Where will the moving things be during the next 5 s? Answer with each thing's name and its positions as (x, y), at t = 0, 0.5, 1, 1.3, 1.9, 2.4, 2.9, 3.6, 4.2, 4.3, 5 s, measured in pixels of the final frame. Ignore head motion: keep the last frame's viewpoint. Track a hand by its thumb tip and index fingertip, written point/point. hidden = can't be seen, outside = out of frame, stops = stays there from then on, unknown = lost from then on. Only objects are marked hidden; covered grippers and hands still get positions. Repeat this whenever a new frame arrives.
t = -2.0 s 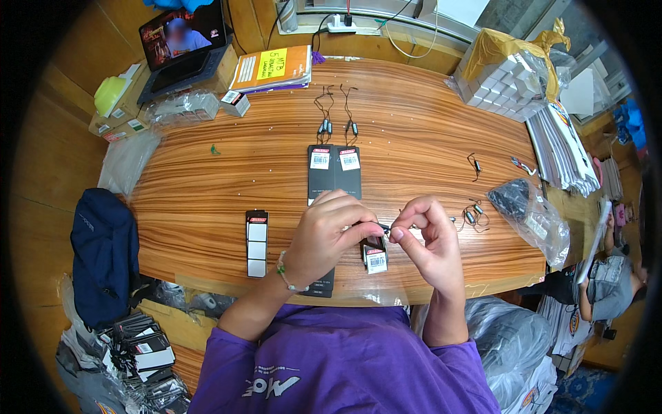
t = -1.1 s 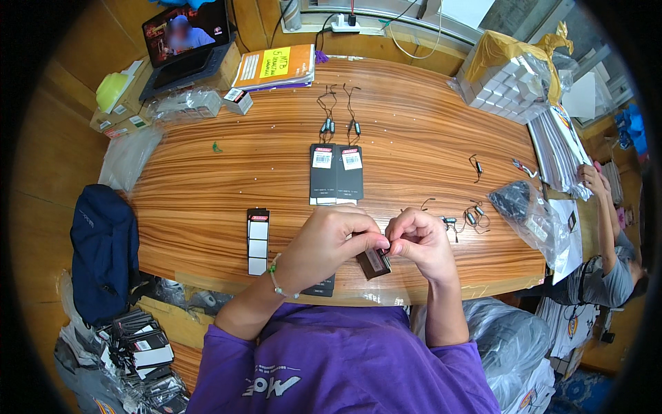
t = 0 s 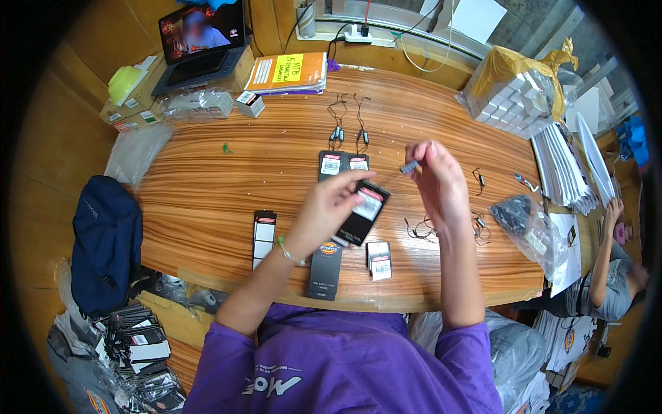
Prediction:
black hang tag set with barcode label and string: (361, 212) (356, 178) stops
black Dickies hang tag: (325, 269) (325, 269) (325, 269) (325, 269) (325, 269) (325, 262) (328, 270) (349, 271) (428, 264) (429, 264) (422, 273)
small barcode tag: (381, 267) (381, 267) (381, 267) (381, 267) (381, 267) (386, 254) (357, 273) (353, 264) (437, 258) (438, 258) (431, 270)
black string with plastic seal: hidden hidden hidden hidden hidden (440, 227) (440, 227) (440, 228) (442, 236) (443, 237) (445, 247)
left hand: (362, 201)/(368, 175) (353, 165)/(356, 148) (328, 178)/(321, 150) (272, 221)/(261, 195) (323, 274)/(321, 225) (324, 267)/(322, 224) (326, 261)/(321, 244) (343, 261)/(348, 248) (436, 250)/(438, 244) (439, 252)/(441, 245) (434, 265)/(435, 260)
right hand: (430, 145)/(419, 155) (395, 65)/(387, 71) (360, 91)/(356, 97) (360, 93)/(363, 98) (381, 193)/(384, 204) (390, 256)/(389, 236) (366, 268)/(364, 249) (451, 236)/(454, 234) (450, 233)/(457, 228) (450, 234)/(458, 229) (482, 214)/(486, 211)

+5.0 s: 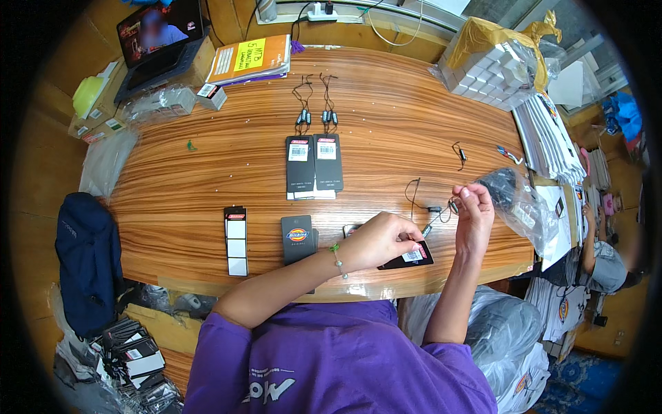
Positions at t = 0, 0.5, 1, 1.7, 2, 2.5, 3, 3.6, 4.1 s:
black Dickies hang tag: (405, 257) (386, 227) (381, 204) (386, 198) (390, 198) (386, 193) (385, 200) (362, 187) (385, 208)
small barcode tag: (414, 254) (391, 220) (382, 201) hidden hidden hidden hidden hidden hidden
black string with plastic seal: (427, 229) (434, 209) hidden hidden hidden hidden hidden (401, 220) (396, 220)
left hand: (417, 248)/(418, 242) (387, 216)/(390, 206) (377, 199)/(380, 185) (380, 206)/(386, 193) (382, 203)/(388, 193) (384, 202)/(384, 191) (384, 205)/(389, 193) (382, 216)/(394, 207) (353, 223)/(353, 197)
right hand: (465, 190)/(469, 187) (456, 195)/(454, 188) (404, 211)/(407, 214) (397, 207)/(401, 212) (395, 204)/(398, 210) (393, 203)/(398, 205) (391, 201)/(394, 204) (400, 206)/(400, 205) (461, 180)/(455, 177)

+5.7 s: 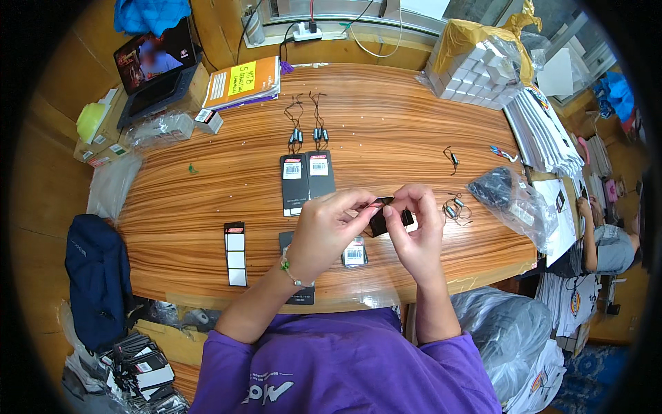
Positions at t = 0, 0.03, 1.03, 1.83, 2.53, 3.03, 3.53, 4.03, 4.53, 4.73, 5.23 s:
black Dickies hang tag: (388, 220) (388, 220) (383, 219) (373, 227) (376, 221) (373, 233) (366, 238) (355, 257) (358, 223) (377, 258) (351, 219)
small barcode tag: hidden hidden hidden hidden hidden hidden hidden hidden hidden (374, 245) (353, 209)
black string with plastic seal: hidden hidden hidden (391, 228) (403, 205) (378, 210) (375, 221) (377, 235) (399, 200) (407, 187) (378, 160)
left hand: (372, 211)/(373, 199) (372, 211)/(372, 199) (370, 213)/(372, 202) (365, 216)/(370, 215) (381, 220)/(372, 205) (372, 219)/(373, 205) (369, 225)/(372, 213) (370, 238)/(372, 230) (373, 231)/(367, 190) (369, 234)/(370, 211) (352, 198)/(350, 174)
right hand: (387, 208)/(397, 196) (386, 208)/(396, 197) (385, 206)/(392, 200) (448, 185)/(443, 185) (445, 190)/(437, 179) (388, 215)/(396, 189) (380, 223)/(389, 202) (377, 237)/(381, 218) (397, 203)/(390, 201) (407, 195)/(394, 194) (388, 154)/(378, 150)

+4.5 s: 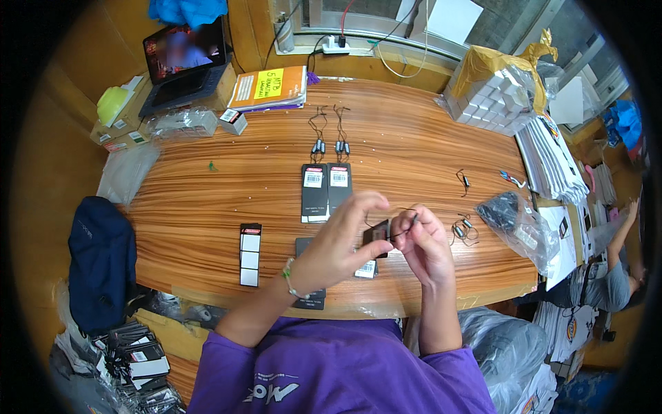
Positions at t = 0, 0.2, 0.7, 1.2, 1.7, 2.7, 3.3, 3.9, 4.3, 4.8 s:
black Dickies hang tag: (376, 238) (392, 273) (369, 234) (321, 186) (314, 189) stops
small barcode tag: hidden (391, 261) (373, 225) (322, 172) (314, 175) stops
black string with plastic seal: (414, 220) (421, 208) (396, 181) (353, 129) (326, 134) (322, 145) stops
black Dickies hang tag: (309, 297) (309, 297) (309, 297) (309, 297) (309, 297) (309, 297) (309, 297) (305, 268) (319, 271) (330, 266)
small barcode tag: hidden hidden hidden (363, 263) (363, 263) (363, 263) (363, 263) (370, 261) (353, 278) (327, 264)
left hand: (390, 247)/(388, 208) (385, 250)/(388, 228) (371, 215)/(371, 192) (323, 163)/(324, 149) (314, 173)/(312, 159) (241, 253)/(209, 226) (277, 236)/(261, 203) (309, 266)/(300, 248) (317, 265)/(314, 250) (319, 262)/(319, 242)
right hand: (415, 222)/(408, 220) (425, 216)/(413, 214) (410, 176)/(401, 172) (411, 86)/(403, 86) (346, 76)/(341, 77) (305, 84)/(291, 87) (338, 368)/(323, 346) (373, 262)/(376, 244) (364, 273)/(362, 255) (438, 230)/(438, 226)

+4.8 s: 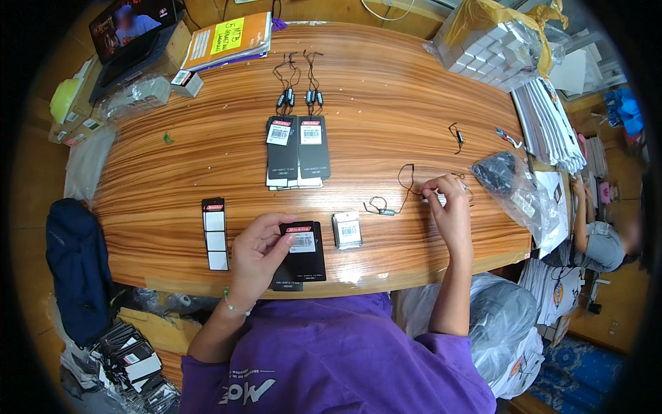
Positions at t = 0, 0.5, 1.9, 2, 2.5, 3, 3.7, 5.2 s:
black Dickies hang tag: (302, 253) (309, 255) (337, 204) (338, 202) (342, 190) (341, 189) (319, 174) (337, 221)
small barcode tag: (301, 239) (309, 244) (337, 199) (339, 197) (339, 198) hidden hidden hidden
black string with plastic seal: (433, 199) (407, 175) (385, 205) (387, 209) (377, 212) (377, 211) hidden (359, 231)
left hand: (291, 238)/(290, 214) (299, 240)/(296, 224) (331, 196)/(327, 180) (331, 195)/(329, 179) (335, 198)/(337, 183) (339, 199)/(342, 181) (336, 203)/(347, 192) (213, 229)/(199, 195)
right hand: (429, 191)/(429, 187) (413, 165)/(417, 161) (373, 194)/(374, 192) (369, 199)/(370, 196) (356, 200)/(359, 197) (359, 196)/(361, 195) (358, 189)/(356, 171) (381, 178)/(383, 160)

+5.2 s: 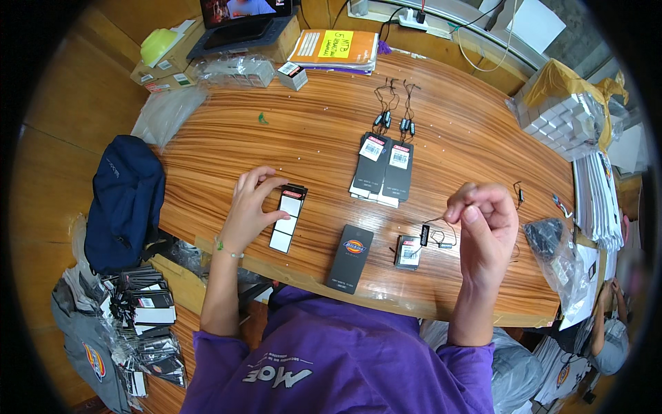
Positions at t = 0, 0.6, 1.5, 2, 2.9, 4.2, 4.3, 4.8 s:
black Dickies hang tag: (425, 235) (397, 200) (422, 180) (416, 173) (405, 159) (402, 187) stops
black string with plastic seal: (445, 245) (380, 199) (420, 199) (445, 151) hidden (419, 160) stops
long black tag with white stickers: (287, 218) (393, 156) (417, 144) (390, 120) (423, 129) hidden hidden hidden
left hand: (284, 214)/(282, 179) (389, 148)/(398, 111) (405, 159)/(423, 135) (408, 171)/(425, 172) (407, 143)/(414, 125) (408, 154)/(399, 160) (411, 154)/(400, 159) (404, 152)/(394, 159)
right hand: (464, 211)/(470, 197) (416, 150)/(426, 139) (428, 144)/(438, 136) (467, 125)/(457, 128) (475, 148)/(477, 130) (434, 164)/(443, 141) (434, 164)/(443, 142) (427, 161)/(437, 140)

